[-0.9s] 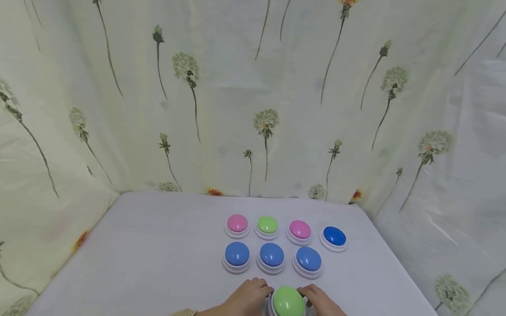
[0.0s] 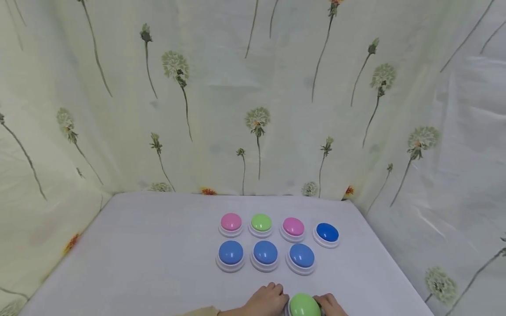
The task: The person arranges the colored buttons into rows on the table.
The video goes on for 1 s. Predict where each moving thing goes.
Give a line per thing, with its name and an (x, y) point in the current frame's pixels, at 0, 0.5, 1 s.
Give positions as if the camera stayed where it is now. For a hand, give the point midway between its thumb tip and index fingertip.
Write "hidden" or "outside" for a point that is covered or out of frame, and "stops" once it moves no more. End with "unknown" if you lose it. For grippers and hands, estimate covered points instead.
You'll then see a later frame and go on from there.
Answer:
green button with white base: (304, 307) (317, 307) hidden
left hand: (295, 305) outside unknown

